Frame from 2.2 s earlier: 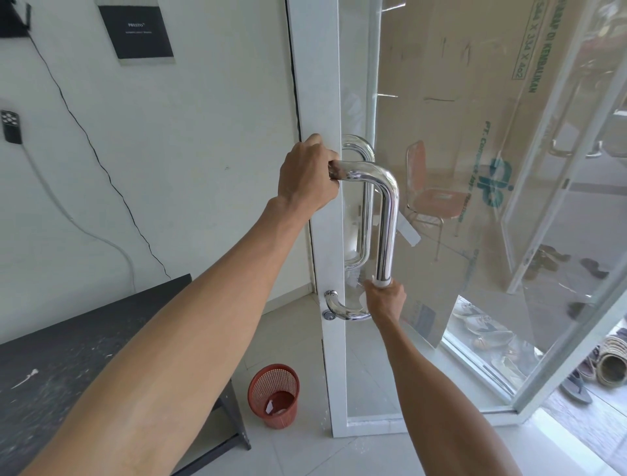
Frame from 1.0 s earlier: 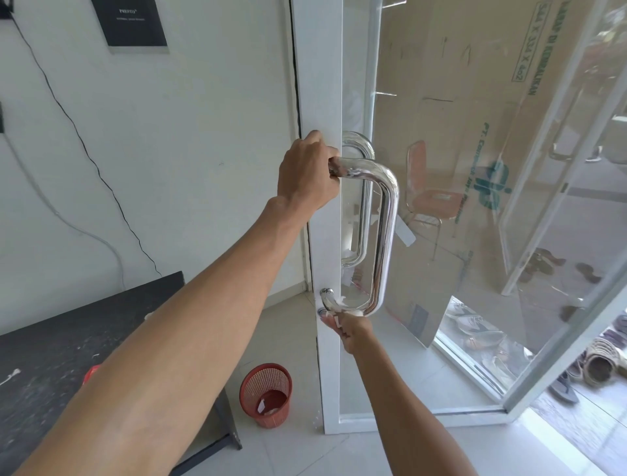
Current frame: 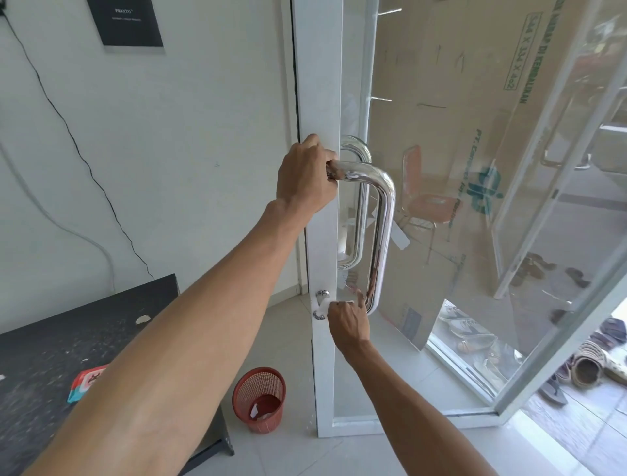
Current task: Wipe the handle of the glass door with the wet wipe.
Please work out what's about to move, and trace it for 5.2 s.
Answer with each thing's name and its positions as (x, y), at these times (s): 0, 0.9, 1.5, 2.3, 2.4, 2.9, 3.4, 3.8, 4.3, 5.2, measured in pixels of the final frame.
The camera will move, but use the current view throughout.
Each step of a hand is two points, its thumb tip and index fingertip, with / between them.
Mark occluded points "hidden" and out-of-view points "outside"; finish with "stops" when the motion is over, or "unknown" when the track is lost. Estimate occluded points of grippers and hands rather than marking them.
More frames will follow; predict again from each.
white wet wipe: (342, 304) (342, 304) (359, 303) (376, 302) (368, 307) (386, 263) (372, 176) (331, 166) (328, 177) (339, 178)
left hand: (326, 174)/(334, 165) (326, 178)/(335, 169) (329, 180)/(335, 170) (333, 182)/(338, 169) (333, 184)/(338, 168) (334, 184)/(337, 168) (312, 195)/(329, 147) (318, 179)/(340, 141) (316, 190)/(328, 172) (333, 194)/(340, 163)
right hand: (346, 314)/(335, 324) (346, 341)/(339, 332) (367, 317)/(363, 308) (363, 298)/(376, 306) (360, 306)/(369, 321) (369, 261)/(379, 270) (358, 201)/(378, 180) (348, 175)/(344, 176) (364, 206)/(381, 195) (375, 189)/(384, 185)

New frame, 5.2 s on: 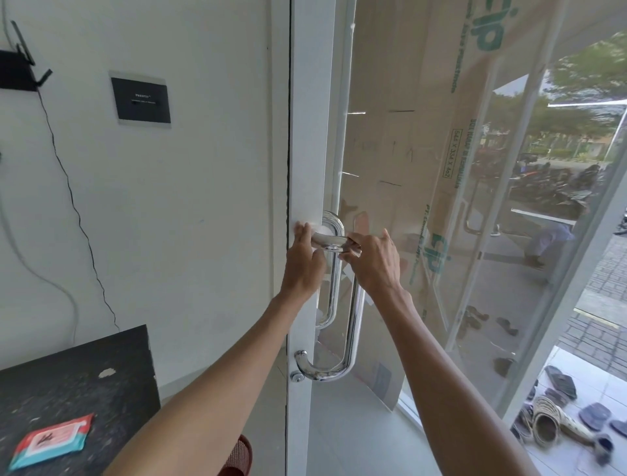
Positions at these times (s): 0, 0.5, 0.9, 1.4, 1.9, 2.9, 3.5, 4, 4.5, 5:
white wet wipe: (317, 240) (314, 254) (318, 256) (305, 243) (330, 233) (350, 247) (345, 327) (325, 359) (284, 340) (300, 347)
left hand: (313, 252)/(318, 229) (304, 249)/(307, 241) (302, 239)/(314, 236) (333, 231)/(321, 238) (342, 258)/(340, 241) (315, 249)/(321, 229) (312, 240)/(320, 230) (311, 238)/(319, 229) (309, 238)/(320, 229) (311, 243)/(320, 230)
right hand: (344, 250)/(350, 247) (342, 254)/(347, 251) (344, 256)/(349, 252) (349, 256)/(353, 252) (355, 252)/(368, 230) (351, 257)/(358, 240) (339, 332)/(350, 332) (326, 353)/(317, 367) (280, 340)/(283, 340) (294, 394)/(302, 362)

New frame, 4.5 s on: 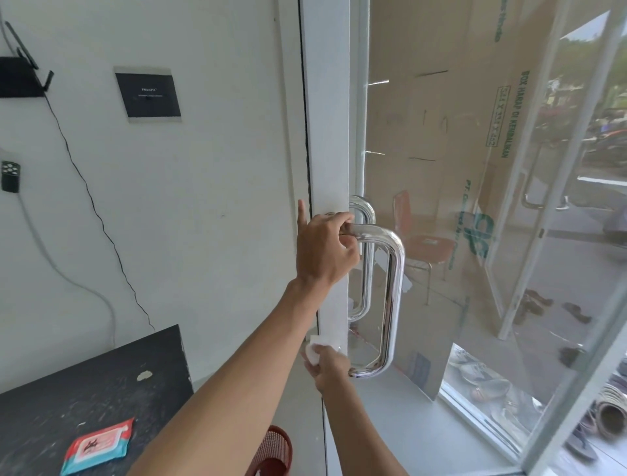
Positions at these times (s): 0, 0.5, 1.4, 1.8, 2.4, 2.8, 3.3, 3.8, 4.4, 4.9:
white wet wipe: (317, 347) (336, 353) (370, 382) (380, 351) (406, 320) (415, 248) (349, 225) (312, 234) (272, 233) (269, 220)
left hand: (341, 237)/(352, 223) (343, 242)/(353, 225) (342, 240)/(353, 224) (345, 241)/(353, 224) (347, 244)/(354, 221) (351, 241)/(353, 217) (331, 224)/(333, 200) (296, 243)/(301, 225) (245, 250)/(251, 233) (262, 220)/(263, 215)
right hand: (314, 349)/(317, 347) (333, 406)/(339, 369) (398, 413)/(385, 367) (353, 392)/(392, 348) (364, 334)/(382, 323) (373, 263)/(392, 239) (341, 238)/(336, 244) (342, 235)/(330, 235) (300, 230)/(285, 227) (289, 200)/(277, 194)

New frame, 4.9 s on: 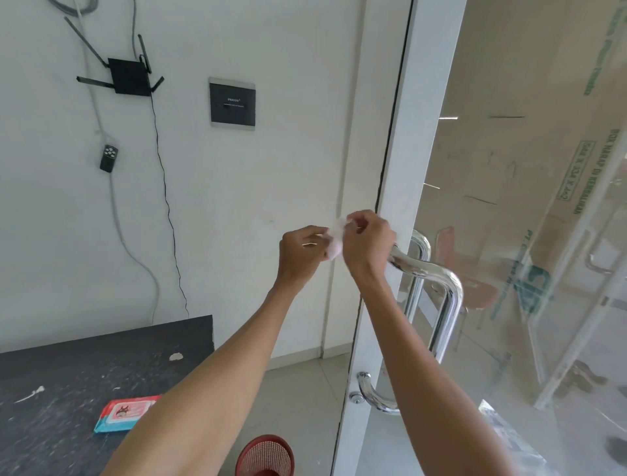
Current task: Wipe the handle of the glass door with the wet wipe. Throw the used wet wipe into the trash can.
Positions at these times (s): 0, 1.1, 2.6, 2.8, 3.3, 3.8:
white wet wipe: (335, 240) (353, 262) (271, 406) (270, 434) (269, 464) (266, 471)
left hand: (328, 239)/(330, 235) (327, 261)/(342, 260) (271, 400)/(271, 405) (268, 428)/(269, 433) (267, 463)/(270, 470) (263, 463)/(267, 468)
right hand: (359, 225)/(348, 218) (387, 286)/(381, 281) (272, 409)/(272, 415) (271, 435)/(271, 441) (269, 471)/outside (265, 469)/(267, 474)

